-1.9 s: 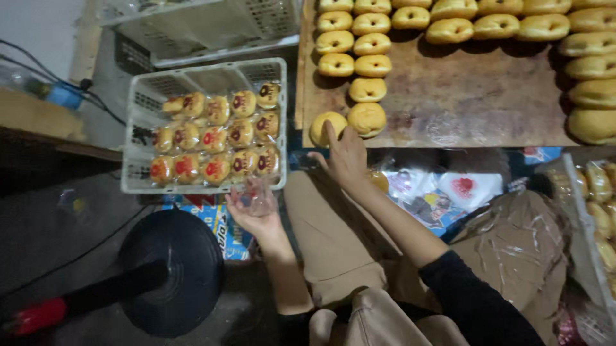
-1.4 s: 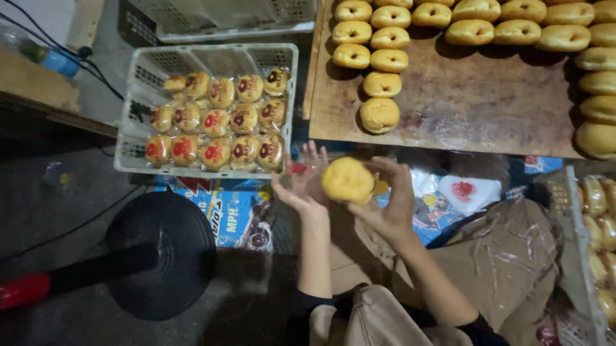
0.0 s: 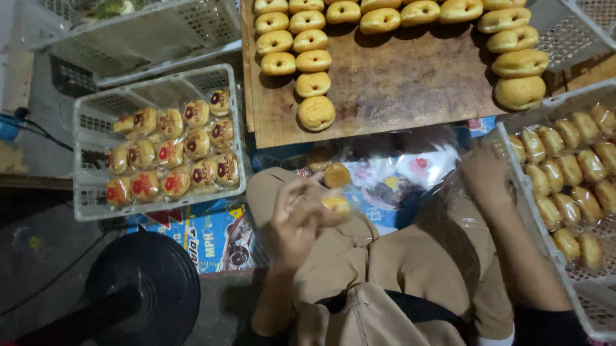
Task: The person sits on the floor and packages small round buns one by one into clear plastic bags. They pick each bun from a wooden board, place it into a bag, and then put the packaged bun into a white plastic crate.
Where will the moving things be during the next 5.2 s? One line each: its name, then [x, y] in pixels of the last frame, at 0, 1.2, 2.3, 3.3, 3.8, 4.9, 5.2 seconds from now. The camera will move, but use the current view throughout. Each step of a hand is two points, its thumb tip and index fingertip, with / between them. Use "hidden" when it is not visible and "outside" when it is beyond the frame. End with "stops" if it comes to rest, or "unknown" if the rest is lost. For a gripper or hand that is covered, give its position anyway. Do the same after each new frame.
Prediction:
round golden bun: [335, 207] [323, 169] [323, 169] [323, 169] [323, 169] [344, 188] [338, 187]
round golden bun: [316, 112] [316, 112] [311, 182] [346, 183] [319, 209] [356, 190] [349, 188]
bun in clear wrapper: [336, 175] hidden hidden hidden hidden [326, 173] [324, 172]
clear plastic bag with red logo: [332, 207] [323, 169] [323, 169] [323, 169] [323, 169] [342, 188] [337, 187]
clear plastic bag with red logo: hidden [421, 166] [278, 167] [343, 191] [318, 213] [356, 189] [348, 187]
left hand: [328, 200]/[326, 201] [382, 177]/[365, 156] [261, 176]/[276, 155] [339, 200]/[333, 193] [299, 179]/[299, 172] [336, 179]/[311, 170] [328, 181]/[310, 167]
right hand: [434, 174]/[435, 160] [426, 174]/[426, 168] [312, 199]/[333, 148] [351, 208]/[349, 194] [416, 179]/[409, 152] [359, 174]/[352, 175] [352, 169]/[346, 169]

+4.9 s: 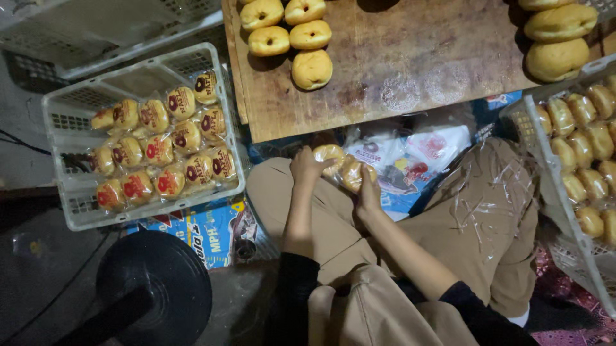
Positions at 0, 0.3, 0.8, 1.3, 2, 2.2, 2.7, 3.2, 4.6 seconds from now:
round golden bun: [350, 173] [344, 173] [341, 171] [353, 172] [587, 214] [599, 198] [608, 200] outside outside
round golden bun: [364, 176] [356, 175] [352, 174] [367, 177] outside outside outside outside outside
bun in clear wrapper: [329, 157] [327, 156] [325, 153] [317, 152] [302, 174] [300, 173] [307, 172] [476, 200] outside
bun in clear wrapper: [324, 140] [324, 140] [326, 139] [329, 152] [332, 170] [330, 168] [336, 170] [596, 195] hidden
clear plastic bag with red logo: [348, 173] [342, 173] [339, 171] [350, 172] [484, 187] [524, 192] outside outside hidden
clear plastic bag with red logo: [364, 176] [356, 175] [353, 174] [368, 178] outside outside outside outside hidden
left hand: [341, 161]/[313, 152] [332, 164]/[312, 149] [332, 143]/[320, 154] [322, 157]/[320, 149] [291, 167]/[306, 161] [292, 162]/[306, 157] [297, 160]/[311, 157] [488, 207]/[490, 170] [354, 171]/[349, 157]
right hand: [365, 156]/[358, 156] [358, 153]/[351, 151] [353, 154]/[350, 152] [367, 170]/[361, 160] [607, 202]/outside [601, 191]/outside outside [513, 243]/[566, 186] [486, 161]/[482, 144]

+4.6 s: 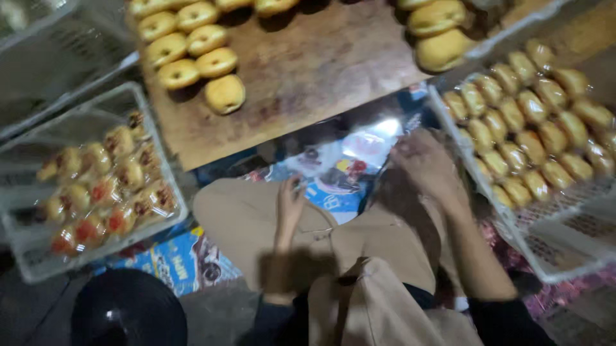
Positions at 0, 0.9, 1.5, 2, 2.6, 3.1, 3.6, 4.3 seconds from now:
round golden bun: [224, 94] [224, 94] [215, 135] [192, 187] [276, 231] [268, 255] [247, 193] hidden
clear plastic bag with red logo: hidden [353, 127] [202, 184] [183, 186] [271, 232] [268, 257] [246, 187] hidden
left hand: [303, 180]/[296, 168] [343, 178]/[321, 155] [176, 190]/[184, 171] [198, 190]/[169, 162] [268, 216]/[256, 211] [265, 256]/[257, 253] [230, 189]/[234, 188] [278, 157]/[263, 154]
right hand: [410, 154]/[405, 137] [336, 161]/[337, 119] [219, 150]/[231, 110] [225, 201]/[207, 140] [278, 220]/[249, 197] [346, 189]/[344, 179] [270, 176]/[276, 178] [373, 137]/[377, 126]

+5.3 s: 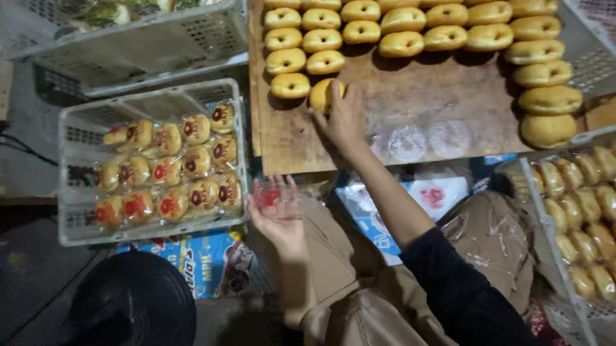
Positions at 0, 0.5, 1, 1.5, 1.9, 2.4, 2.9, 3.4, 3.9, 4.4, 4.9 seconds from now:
round golden bun: [325, 94] [317, 199] [388, 279] [437, 264] [407, 262] [409, 268] [403, 263] [329, 242] [313, 219] [313, 203] [313, 188]
clear plastic bag with red logo: [271, 197] [311, 198] [385, 277] [436, 266] [409, 269] [411, 273] [404, 267] [330, 237] [314, 219] [313, 203] [313, 188]
clear plastic bag with red logo: hidden hidden hidden hidden hidden hidden hidden hidden hidden [437, 199] [437, 174]
left hand: [247, 197]/[257, 184] [280, 198]/[290, 172] [353, 226]/[358, 210] [400, 253]/[394, 239] [389, 267]/[391, 262] [386, 273]/[391, 264] [388, 277]/[384, 277] [301, 198]/[305, 201] [295, 214]/[288, 224] [339, 193]/[334, 188] [421, 211]/[415, 189]
right hand: [316, 113]/[336, 87] [333, 224]/[348, 169] [380, 259]/[360, 230] [447, 234]/[449, 217] [416, 271]/[415, 258] [414, 267]/[404, 259] [404, 272]/[401, 263] [360, 220]/[360, 197] [352, 218]/[361, 216] [442, 186]/[446, 186] [406, 198]/[423, 157]

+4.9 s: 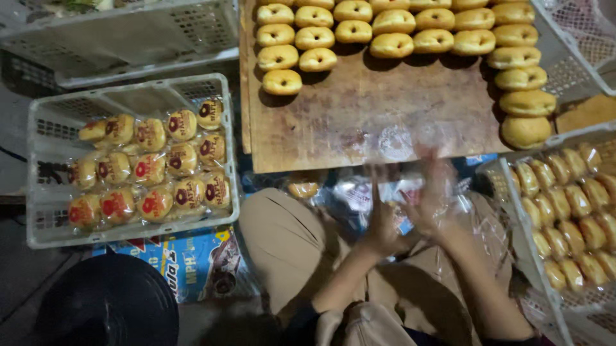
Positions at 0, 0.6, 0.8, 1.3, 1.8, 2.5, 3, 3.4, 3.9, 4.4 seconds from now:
round golden bun: [318, 60] [322, 98] [308, 191] [340, 188] [316, 202] [345, 215] [396, 234] [384, 281] [305, 205] [290, 223]
clear plastic bag with red logo: [424, 173] [244, 171] [274, 172] [280, 180] [300, 194] [334, 210] [386, 226] [374, 271] [303, 200] [289, 220]
left hand: [410, 208]/[404, 187] [215, 179]/[233, 162] [247, 181]/[259, 163] [256, 181]/[276, 157] [271, 201]/[275, 155] [325, 217]/[315, 165] [372, 244]/[367, 239] [369, 271]/[370, 262] [270, 193]/[274, 191] [263, 215]/[262, 215]
right hand: [393, 197]/[410, 157] [317, 115]/[343, 80] [317, 204]/[342, 157] [349, 206]/[383, 170] [330, 221]/[351, 160] [356, 215]/[380, 167] [402, 246]/[393, 220] [406, 224]/[398, 212] [328, 185]/[334, 191] [308, 206]/[309, 216]

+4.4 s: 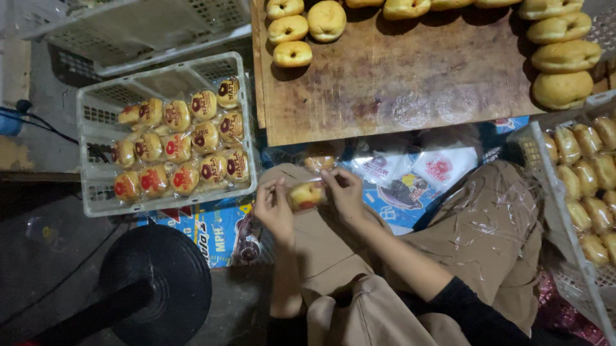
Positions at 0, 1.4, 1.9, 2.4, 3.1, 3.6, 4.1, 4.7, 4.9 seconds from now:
round golden bun: [320, 161] [330, 237] hidden hidden hidden hidden hidden hidden hidden
round golden bun: [307, 195] [331, 251] outside hidden hidden hidden hidden hidden hidden
round golden bun: [406, 8] [406, 8] [406, 8] [406, 8] [406, 8] [406, 8] [384, 46] [321, 166] [336, 168]
clear plastic bag with red logo: [320, 161] [330, 237] hidden hidden hidden hidden hidden hidden hidden
clear plastic bag with red logo: [307, 192] [331, 251] outside hidden hidden hidden hidden hidden hidden
clear plastic bag with red logo: hidden hidden hidden hidden [439, 168] [372, 143] [288, 135] [288, 148] [289, 157]
left hand: [282, 188]/[281, 188] [372, 265]/[370, 217] [401, 251]/[404, 197] [365, 228]/[362, 201] [373, 201]/[367, 182] [361, 152]/[364, 131] [252, 137]/[270, 118] [288, 161]/[285, 122] [296, 183]/[268, 130]
right hand: [325, 179]/[326, 189] [321, 266]/[309, 213] [591, 298]/outside [597, 263]/[615, 251] [449, 158]/[450, 155] [397, 178]/[394, 138] [381, 64]/[391, 44] [335, 187]/[345, 164] [348, 191]/[351, 168]

